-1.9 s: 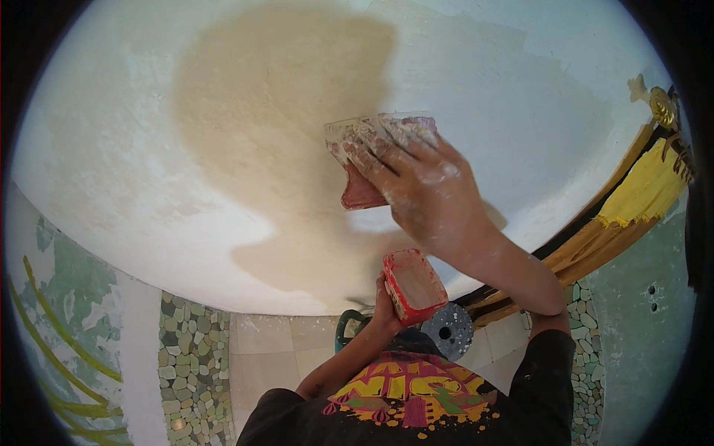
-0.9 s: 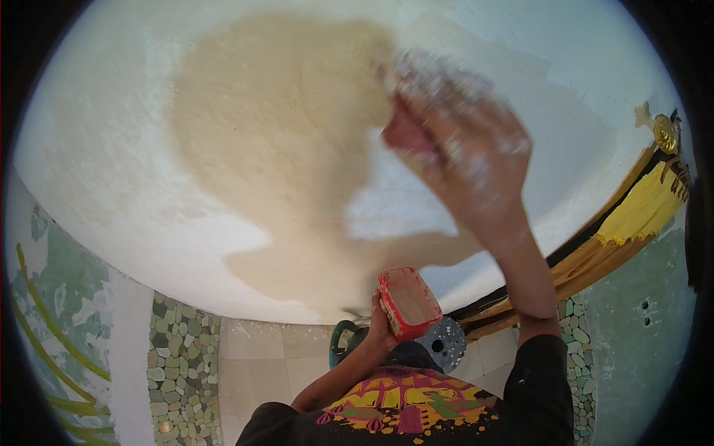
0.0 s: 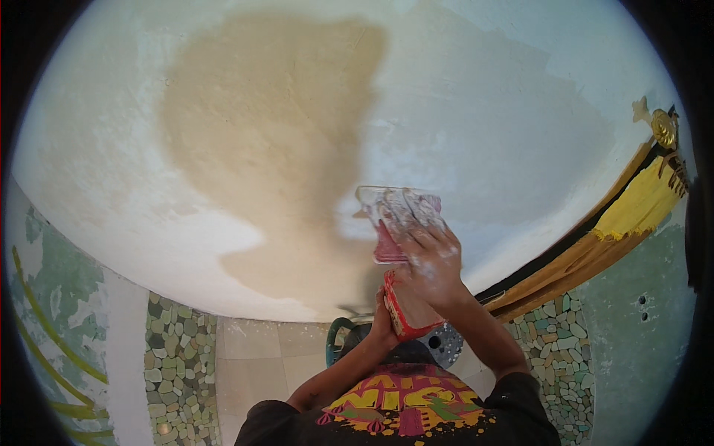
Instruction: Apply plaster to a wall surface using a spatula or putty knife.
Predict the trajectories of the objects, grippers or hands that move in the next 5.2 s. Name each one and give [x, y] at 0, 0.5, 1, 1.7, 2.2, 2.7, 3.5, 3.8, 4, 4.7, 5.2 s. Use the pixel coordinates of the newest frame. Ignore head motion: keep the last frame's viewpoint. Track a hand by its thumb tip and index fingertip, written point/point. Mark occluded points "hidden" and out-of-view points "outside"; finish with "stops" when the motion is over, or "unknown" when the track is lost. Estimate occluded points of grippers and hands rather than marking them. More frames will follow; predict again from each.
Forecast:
red plastic putty scraper: [397, 220] [417, 223] [413, 208] [376, 243] [407, 220] [427, 208] [418, 229] [426, 196] [371, 222] [384, 193] [374, 179]
red rectangular tub of plaster: [413, 304] [406, 303] [399, 299] [391, 314] [393, 306] [399, 301] [394, 310] [395, 308] [395, 324] [404, 302] [394, 297]
left hand: [387, 283]/[417, 279] [380, 283]/[410, 279] [373, 283]/[408, 277] [367, 286]/[399, 279] [372, 284]/[405, 279] [376, 285]/[406, 279] [372, 287]/[404, 282] [378, 285]/[406, 278] [382, 286]/[404, 274] [381, 280]/[410, 272] [369, 279]/[399, 270]
right hand: [401, 255]/[386, 218] [423, 245]/[412, 214] [415, 241]/[403, 204] [383, 275]/[366, 242] [409, 251]/[402, 209] [427, 233]/[420, 203] [413, 245]/[413, 212] [417, 220]/[425, 182] [378, 253]/[366, 210] [394, 224]/[373, 179] [385, 233]/[363, 175]

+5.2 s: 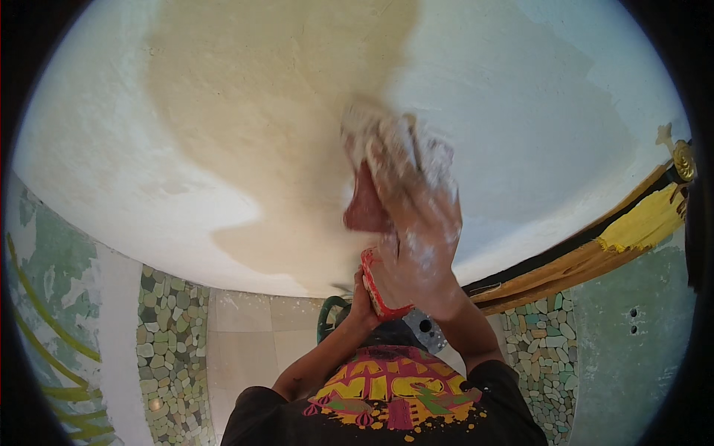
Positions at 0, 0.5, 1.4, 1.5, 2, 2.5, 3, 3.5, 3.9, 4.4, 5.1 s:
red plastic putty scraper: [377, 167] [459, 163] [369, 217] [368, 227] [361, 225] [378, 178] [353, 188] [443, 202] [354, 183] [360, 240] [371, 222]
red rectangular tub of plaster: [388, 284] [393, 279] [383, 293] [381, 298] [382, 313] [395, 292] [384, 299] [388, 296] [393, 311] [386, 328] [389, 309]
left hand: [363, 264]/[395, 257] [364, 261]/[397, 256] [362, 265]/[392, 260] [357, 266]/[386, 258] [359, 272]/[388, 265] [370, 270]/[400, 268] [364, 272]/[390, 266] [360, 278]/[392, 275] [368, 282]/[397, 284] [373, 281]/[395, 275] [371, 272]/[399, 269]
right hand: [385, 226]/[366, 163] [437, 179]/[435, 133] [374, 256]/[360, 217] [370, 263]/[357, 227] [367, 259]/[351, 221] [382, 217]/[361, 180] [357, 216]/[360, 196] [438, 217]/[446, 197] [352, 216]/[339, 180] [370, 271]/[356, 227] [380, 260]/[365, 210]

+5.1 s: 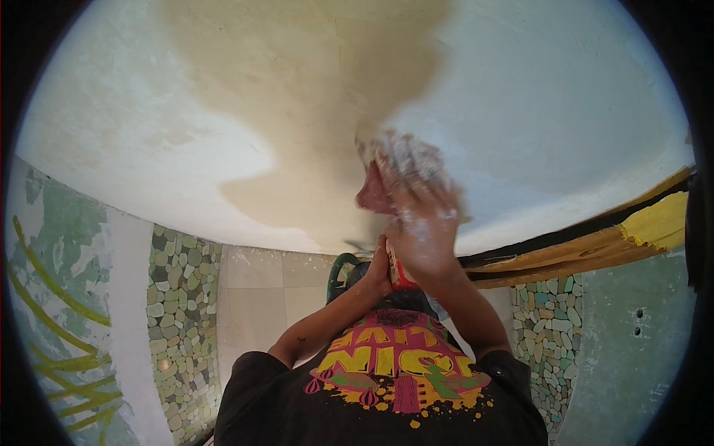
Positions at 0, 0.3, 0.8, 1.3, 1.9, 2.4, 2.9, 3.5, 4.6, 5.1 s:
red plastic putty scraper: [390, 171] [383, 152] [372, 121] [359, 144] [380, 157] [436, 158] [440, 189] [407, 173] [435, 173] [399, 193]
red rectangular tub of plaster: [403, 269] [406, 269] [409, 261] [403, 273] [403, 272] [420, 257] [411, 267] [414, 279] [422, 274] [415, 287]
left hand: [386, 228]/[416, 227] [387, 226]/[417, 224] [392, 225]/[422, 226] [390, 219]/[420, 223] [390, 225]/[419, 225] [398, 231]/[426, 238] [393, 236]/[420, 235] [410, 239]/[424, 231] [420, 243]/[436, 239] [425, 246]/[433, 244]
right hand: [397, 214]/[384, 157] [391, 192]/[370, 140] [388, 170]/[348, 113] [366, 183]/[341, 133] [383, 197]/[363, 151] [426, 193]/[420, 165] [434, 221]/[431, 176] [415, 210]/[401, 162] [436, 212]/[424, 168] [408, 222]/[395, 184]

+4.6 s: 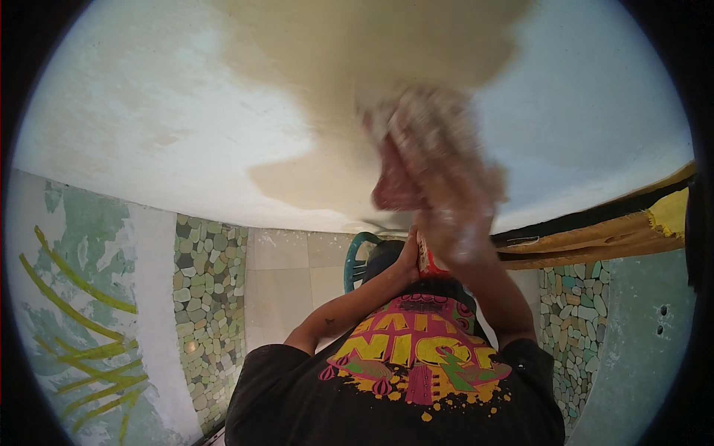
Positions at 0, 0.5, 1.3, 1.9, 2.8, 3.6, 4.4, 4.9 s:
red plastic putty scraper: [408, 147] [380, 172] [427, 145] [471, 145] [393, 184] [489, 156] [389, 187] [391, 180]
red rectangular tub of plaster: [432, 255] [424, 269] [438, 245] [434, 244] [424, 268] [436, 259] [432, 260] [422, 262]
left hand: [429, 223]/[447, 217] [433, 226]/[442, 224] [417, 217]/[442, 221] [416, 221]/[442, 222] [416, 229]/[437, 223] [418, 233]/[446, 239] [408, 235]/[437, 235] [402, 229]/[432, 230]
right hand: [417, 191]/[391, 143] [394, 204]/[373, 162] [424, 184]/[406, 155] [465, 188]/[467, 134] [401, 211]/[385, 176] [465, 180]/[480, 138] [392, 212]/[380, 179] [395, 202]/[384, 171]

